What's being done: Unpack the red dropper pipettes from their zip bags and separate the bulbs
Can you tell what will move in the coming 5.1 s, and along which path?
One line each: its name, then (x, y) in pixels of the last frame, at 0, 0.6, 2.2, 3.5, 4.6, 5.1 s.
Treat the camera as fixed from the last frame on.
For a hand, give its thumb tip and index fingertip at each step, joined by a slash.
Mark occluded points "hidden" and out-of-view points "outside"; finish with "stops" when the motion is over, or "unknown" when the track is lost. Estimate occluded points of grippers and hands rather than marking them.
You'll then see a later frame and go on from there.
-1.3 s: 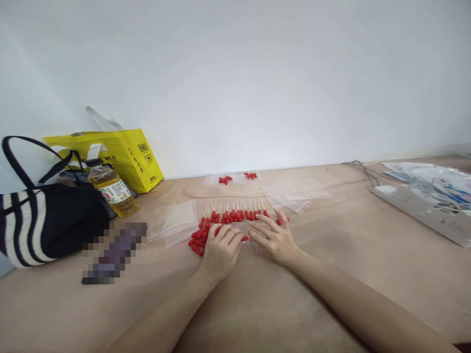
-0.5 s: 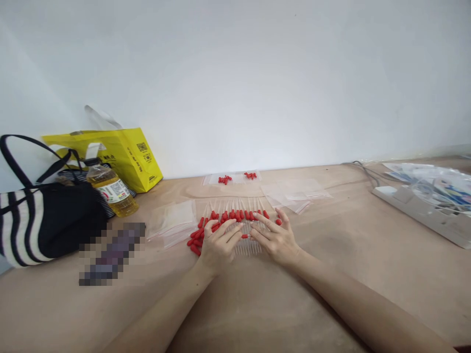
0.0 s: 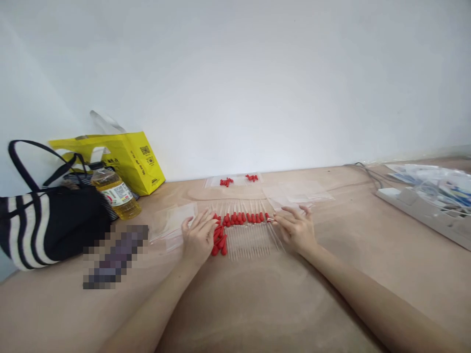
red rubber bulb: (216, 223) (201, 221) hidden hidden hidden hidden
red rubber bulb: (266, 217) (266, 217) (267, 216) (247, 248) (243, 250) (206, 221)
clear glass pipette tube: (263, 206) (263, 206) (266, 206) (257, 246) (256, 247) (271, 223)
left hand: (217, 223)/(222, 223) (202, 224)/(204, 221) (230, 236)/(232, 232) (243, 246)/(250, 241) (239, 246)/(244, 245) (208, 223)/(206, 214)
right hand: (273, 221)/(270, 220) (274, 226)/(274, 231) (268, 211)/(267, 212) (257, 246)/(249, 241) (263, 242)/(256, 239) (277, 226)/(270, 230)

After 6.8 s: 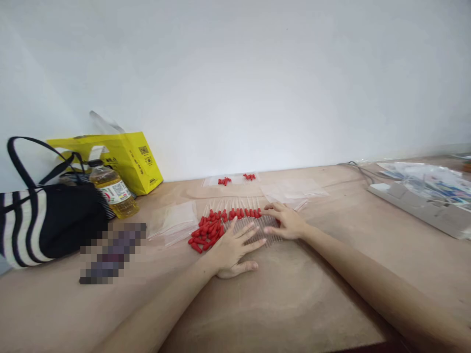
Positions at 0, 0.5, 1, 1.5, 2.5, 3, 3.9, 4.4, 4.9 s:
red rubber bulb: (259, 212) (261, 211) (249, 230) (248, 232) (248, 236) (223, 213) (191, 222) hidden hidden
clear glass pipette tube: (257, 202) (259, 202) (262, 225) (258, 231) (257, 235) (272, 208) (264, 216) hidden hidden
left hand: (257, 268)/(269, 243) (251, 258)/(260, 242) (249, 237)/(252, 226) (245, 232)/(250, 230) (240, 237)/(251, 238) (219, 217)/(222, 215) (201, 225)/(200, 225) (201, 244)/(196, 234) (212, 223)/(206, 226)
right hand: (264, 230)/(260, 213) (259, 207)/(260, 207) (258, 226)/(262, 224) (257, 233)/(249, 231) (259, 235)/(251, 237) (273, 211)/(269, 211) (261, 215)/(262, 217) (258, 208)/(260, 209) (255, 199)/(254, 199)

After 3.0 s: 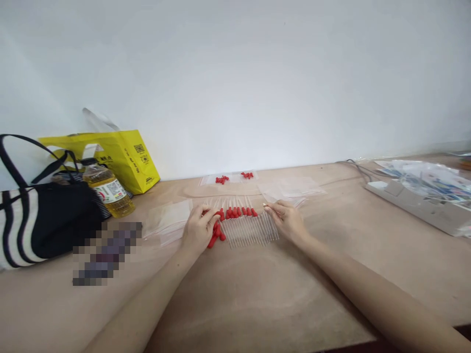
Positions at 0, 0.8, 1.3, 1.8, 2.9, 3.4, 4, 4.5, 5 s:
red rubber bulb: (219, 213) (187, 221) hidden hidden hidden hidden hidden hidden hidden
clear glass pipette tube: (269, 207) (261, 215) hidden hidden hidden hidden hidden hidden hidden
red rubber bulb: (254, 213) (254, 213) (254, 213) (256, 208) (248, 231) (249, 236) (236, 225) (199, 212) (192, 223)
clear glass pipette tube: (250, 202) (250, 202) (250, 202) (253, 197) (258, 229) (257, 234) (267, 213) (257, 217) hidden
left hand: (214, 216)/(218, 215) (197, 225)/(196, 224) (197, 244)/(192, 234) (207, 223)/(202, 226) (244, 234)/(246, 232) (242, 236)/(251, 236) (235, 228)/(239, 221) (202, 216)/(203, 214) (201, 226)/(200, 227)
right hand: (270, 210)/(265, 210) (258, 214)/(259, 216) (255, 207)/(257, 208) (252, 198)/(251, 198) (259, 230)/(252, 230) (259, 236)/(252, 236) (267, 216)/(263, 215) (255, 217)/(257, 216) (253, 210)/(254, 211)

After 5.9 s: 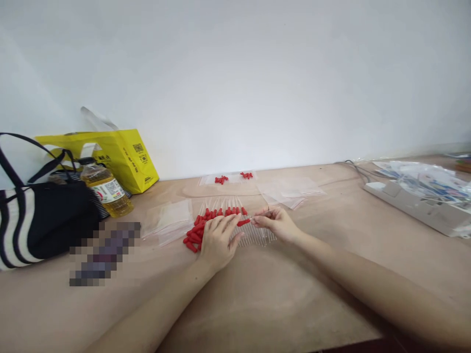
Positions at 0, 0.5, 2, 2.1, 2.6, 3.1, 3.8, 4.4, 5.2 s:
red rubber bulb: (243, 223) (244, 231) (214, 213) (204, 211) (193, 215) hidden hidden hidden hidden
clear glass pipette tube: (256, 219) (255, 230) (275, 207) (271, 209) (260, 220) hidden hidden hidden hidden
red rubber bulb: (244, 211) (244, 211) (244, 211) (244, 211) (244, 211) (245, 211) (252, 224) (244, 231) (248, 237)
clear glass pipette tube: (240, 201) (240, 201) (240, 201) (240, 201) (240, 201) (243, 203) (264, 215) (255, 228) (257, 235)
left hand: (241, 232)/(242, 219) (241, 232)/(243, 231) (212, 216)/(216, 210) (204, 214)/(207, 208) (200, 218)/(200, 215) (203, 223)/(200, 222) (232, 231)/(233, 223) (244, 232)/(245, 229) (241, 238)/(249, 236)
right hand: (254, 218)/(256, 215) (262, 232)/(255, 232) (277, 211)/(272, 213) (276, 213)/(270, 216) (262, 224)/(261, 225) (245, 210)/(247, 210) (258, 221)/(261, 218) (260, 230)/(255, 225) (261, 235)/(251, 238)

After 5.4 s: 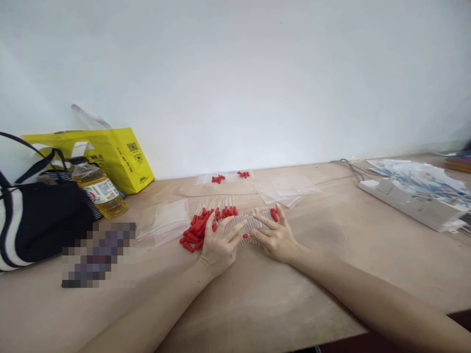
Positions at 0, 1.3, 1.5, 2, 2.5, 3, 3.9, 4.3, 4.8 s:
red rubber bulb: (244, 236) (177, 222) hidden hidden hidden hidden hidden hidden hidden
red rubber bulb: (235, 211) (235, 211) (235, 211) (235, 211) (235, 211) (235, 211) (235, 211) (233, 210) (253, 215)
clear glass pipette tube: hidden (233, 200) (233, 200) (233, 200) (233, 200) (233, 200) (232, 200) (231, 201) (255, 200)
left hand: (239, 237)/(247, 236) (188, 222)/(184, 226) (192, 235)/(190, 235) (187, 248)/(181, 241) (189, 251)/(182, 242) (191, 249)/(182, 242) (197, 237)/(180, 239) (203, 239)/(186, 241) (230, 234)/(233, 232)

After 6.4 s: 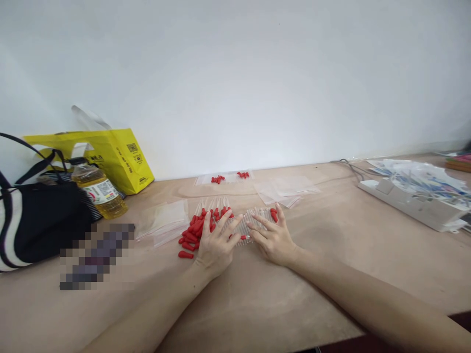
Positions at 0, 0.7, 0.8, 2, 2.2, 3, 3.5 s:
red rubber bulb: (242, 237) (187, 206) (188, 207) (176, 234) hidden hidden hidden
clear glass pipette tube: (251, 236) (253, 202) (250, 207) hidden hidden hidden hidden
red-bulb dropper pipette: (229, 209) (229, 209) (229, 209) (229, 211) (231, 213) (239, 221) (243, 229)
left hand: (232, 237)/(238, 239) (192, 210)/(192, 204) (191, 212)/(190, 205) (179, 222)/(173, 230) (187, 217)/(185, 221) (230, 227)/(233, 225) (237, 230)/(239, 225)
right hand: (256, 236)/(251, 238) (254, 208)/(252, 202) (252, 211)/(250, 205) (226, 209)/(234, 210) unknown

